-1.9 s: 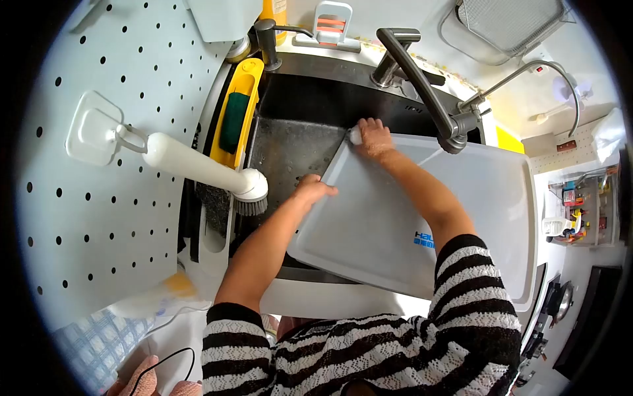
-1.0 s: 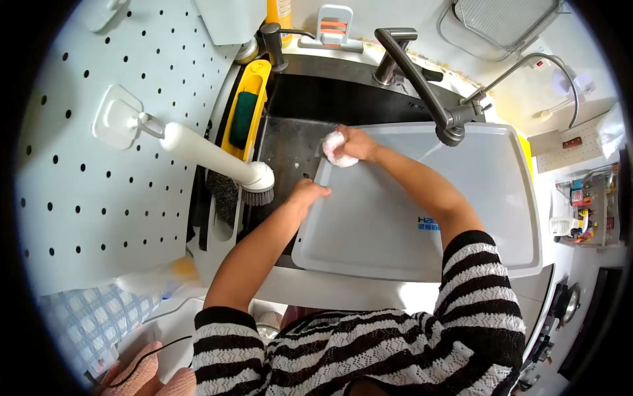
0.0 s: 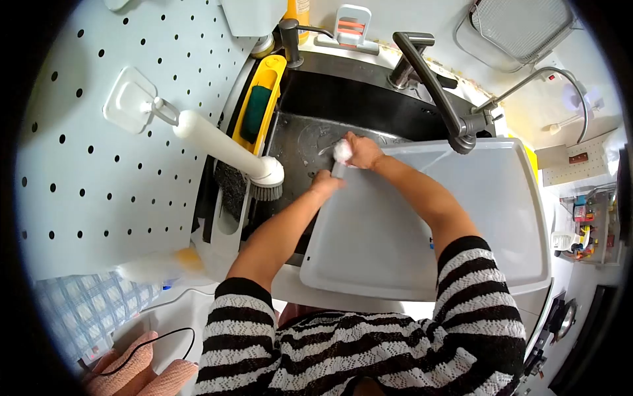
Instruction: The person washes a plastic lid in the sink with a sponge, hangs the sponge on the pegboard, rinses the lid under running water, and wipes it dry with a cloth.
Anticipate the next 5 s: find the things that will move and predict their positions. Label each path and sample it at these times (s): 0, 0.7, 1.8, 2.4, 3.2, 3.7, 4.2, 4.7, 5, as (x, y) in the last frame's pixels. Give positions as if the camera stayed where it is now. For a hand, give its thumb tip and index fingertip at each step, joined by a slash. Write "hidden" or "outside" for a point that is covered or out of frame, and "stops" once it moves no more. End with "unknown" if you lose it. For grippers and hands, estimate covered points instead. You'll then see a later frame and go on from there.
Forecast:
pink and white sponge: (344, 151) (340, 145) (340, 148) (341, 156) (367, 141) (367, 145) stops
left hand: (343, 181)/(340, 178) (344, 179)/(337, 177) (341, 178)/(336, 177) (341, 180)/(335, 178) (338, 174)/(332, 169) (344, 159)/(342, 162) (343, 165)/(342, 167) stops
right hand: (346, 160)/(346, 139) (345, 154)/(346, 132) (345, 160)/(346, 142) (346, 161)/(346, 143) (365, 150)/(374, 129) (368, 154)/(375, 132) stops

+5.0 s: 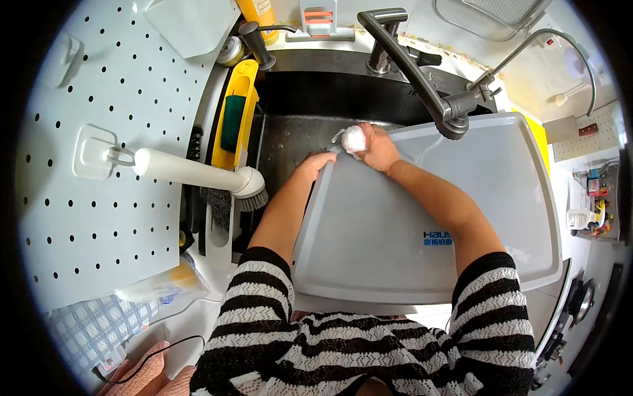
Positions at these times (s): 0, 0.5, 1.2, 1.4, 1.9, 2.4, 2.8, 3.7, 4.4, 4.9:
pink and white sponge: (354, 141) (353, 140) (354, 140) (354, 139) (353, 139) (336, 152) (334, 157) (343, 167) (375, 151) (397, 150)
right hand: (359, 151)/(362, 125) (358, 152)/(361, 125) (358, 150)/(361, 125) (358, 150)/(360, 125) (357, 150)/(359, 125) (341, 161)/(344, 140) (341, 166)/(340, 144) (343, 172)/(345, 156) (376, 159)/(380, 133) (398, 157)/(406, 130)

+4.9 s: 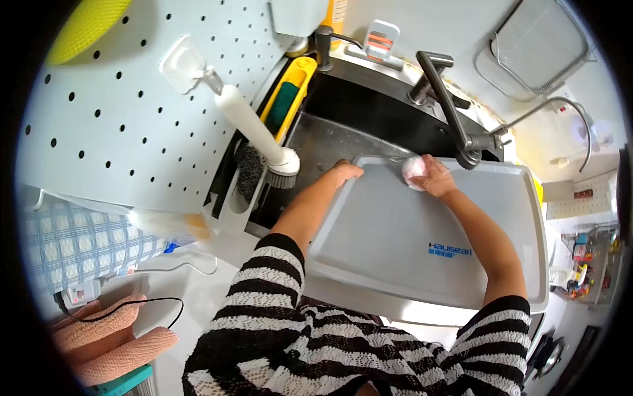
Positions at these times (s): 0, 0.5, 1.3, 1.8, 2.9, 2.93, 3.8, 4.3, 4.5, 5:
large gray plastic lid: (435, 228) (430, 226) (429, 226) (420, 225) (413, 210) stops
pink and white sponge: (414, 172) (385, 166) (408, 159) (414, 175) (406, 163) (406, 163) (379, 78) (368, 68) (369, 68) (384, 149)
left hand: (358, 175)/(356, 175) (346, 163)/(345, 167) (355, 171)/(352, 170) (346, 159)/(340, 167) (361, 161)/(356, 153) (360, 161)/(356, 153) (326, 62)/(333, 28) (328, 59)/(332, 26) (328, 60)/(333, 29) (355, 124)/(358, 91)
right hand: (414, 178)/(425, 157) (384, 178)/(395, 153) (407, 166)/(414, 150) (420, 183)/(423, 160) (403, 167)/(414, 147) (403, 167)/(413, 147) (379, 75)/(389, 68) (366, 65)/(381, 59) (367, 65)/(380, 58) (383, 151)/(383, 127)

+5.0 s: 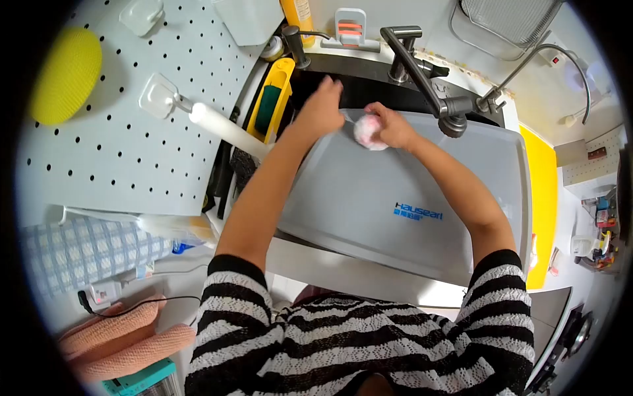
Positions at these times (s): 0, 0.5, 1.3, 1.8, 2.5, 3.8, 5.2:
large gray plastic lid: (408, 189) (408, 196) (408, 191) (399, 182) (408, 184) (396, 215) (376, 214)
pink and white sponge: (371, 132) (412, 194) (357, 146) (294, 234) (433, 228) (406, 161) (423, 160)
left hand: (334, 112)/(331, 80) (307, 199)/(292, 184) (299, 187)/(300, 193) (294, 184)/(299, 185) (308, 197)/(299, 185) (274, 249)/(269, 218) (264, 235)/(257, 208)
right hand: (370, 134)/(366, 110) (419, 209)/(402, 188) (355, 152)/(355, 134) (301, 242)/(282, 224) (434, 235)/(427, 214) (404, 169)/(404, 145) (417, 164)/(415, 156)

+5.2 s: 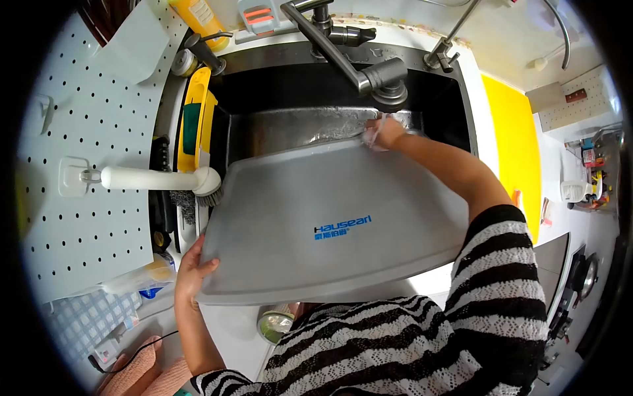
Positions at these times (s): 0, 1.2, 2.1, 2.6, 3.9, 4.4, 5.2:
large gray plastic lid: (328, 211) (330, 214) (324, 216) (324, 228) (417, 365) (352, 349) (329, 242)
pink and white sponge: (375, 136) (384, 142) (382, 227) (461, 157) (450, 97) (416, 161) (357, 162)
left hand: (218, 262)/(207, 235) (215, 260)/(205, 235) (215, 265)/(205, 237) (212, 287)/(218, 258) outside/(374, 389) (359, 385)/(348, 365) (304, 334)/(254, 329)
right hand: (369, 142)/(365, 133) (380, 148)/(379, 142) (385, 230)/(369, 208) (455, 153)/(452, 132) (449, 94)/(438, 75) (412, 164)/(404, 142) (364, 165)/(353, 153)

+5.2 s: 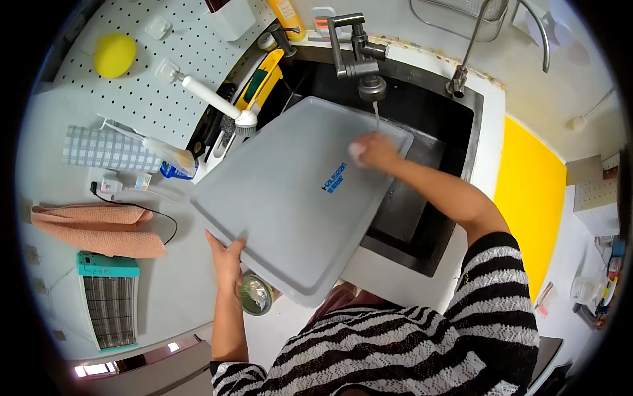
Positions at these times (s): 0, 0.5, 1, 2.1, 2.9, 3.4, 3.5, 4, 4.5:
large gray plastic lid: (300, 188) (298, 183) (300, 190) (303, 194) (309, 203) (307, 208) (306, 210) (290, 213) (303, 214)
pink and white sponge: (359, 151) (331, 121) (337, 133) (327, 110) (392, 175) (364, 186) (338, 215) (317, 206) (376, 145)
left hand: (241, 240)/(214, 218) (239, 240)/(210, 222) (232, 243)/(206, 222) (236, 248)/(210, 228) (231, 243)/(212, 224) (236, 245)/(215, 225) (238, 246)/(215, 227) (238, 246)/(216, 226) (251, 250)/(226, 240)
right hand: (363, 155)/(359, 143) (334, 125)/(331, 119) (334, 137)/(331, 125) (328, 113)/(322, 104) (393, 181)/(380, 168) (368, 190)/(359, 177) (347, 219)/(332, 206) (328, 206)/(313, 191) (368, 149)/(371, 133)

